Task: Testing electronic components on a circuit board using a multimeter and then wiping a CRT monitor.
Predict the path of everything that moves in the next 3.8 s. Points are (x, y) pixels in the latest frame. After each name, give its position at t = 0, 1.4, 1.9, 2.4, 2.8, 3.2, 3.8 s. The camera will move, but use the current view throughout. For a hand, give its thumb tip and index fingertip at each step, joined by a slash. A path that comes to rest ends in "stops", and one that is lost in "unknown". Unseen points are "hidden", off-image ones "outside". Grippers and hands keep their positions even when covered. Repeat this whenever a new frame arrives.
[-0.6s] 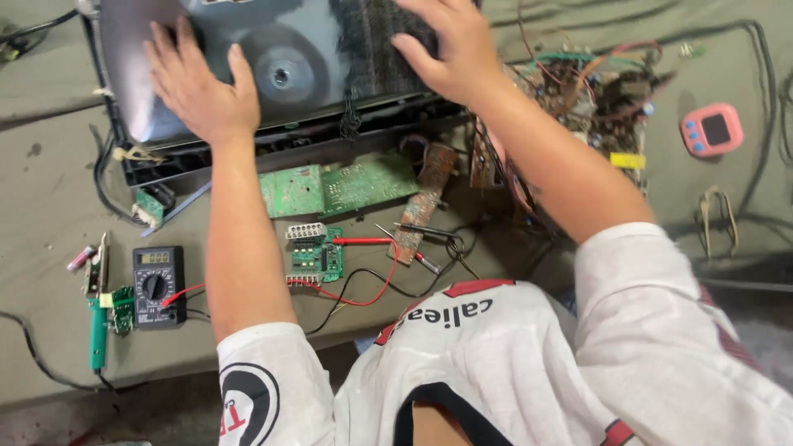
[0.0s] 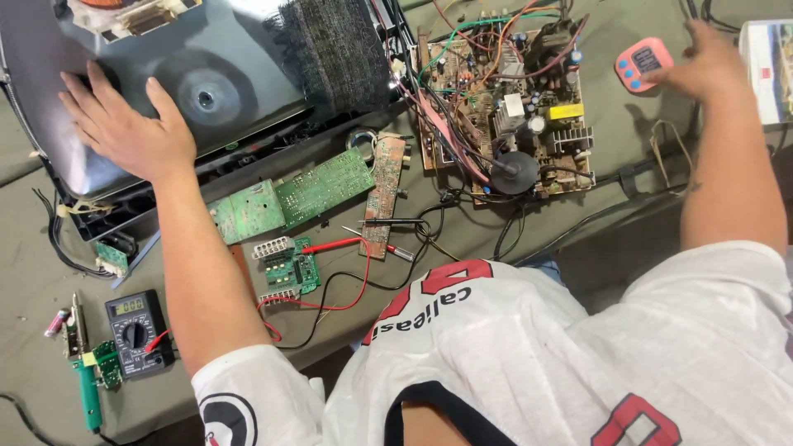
dark woven cleaning cloth: (335, 56) (335, 56) (297, 13) (290, 13) (284, 13) outside (221, 90)
left hand: (146, 79)/(89, 62) (143, 85)/(80, 67) (141, 87)/(81, 72) (148, 96)/(87, 80) (145, 91)/(85, 74) (151, 90)/(90, 73) (46, 247)/outside
right hand: (646, 78)/(690, 21) outside (285, 52)/outside unknown

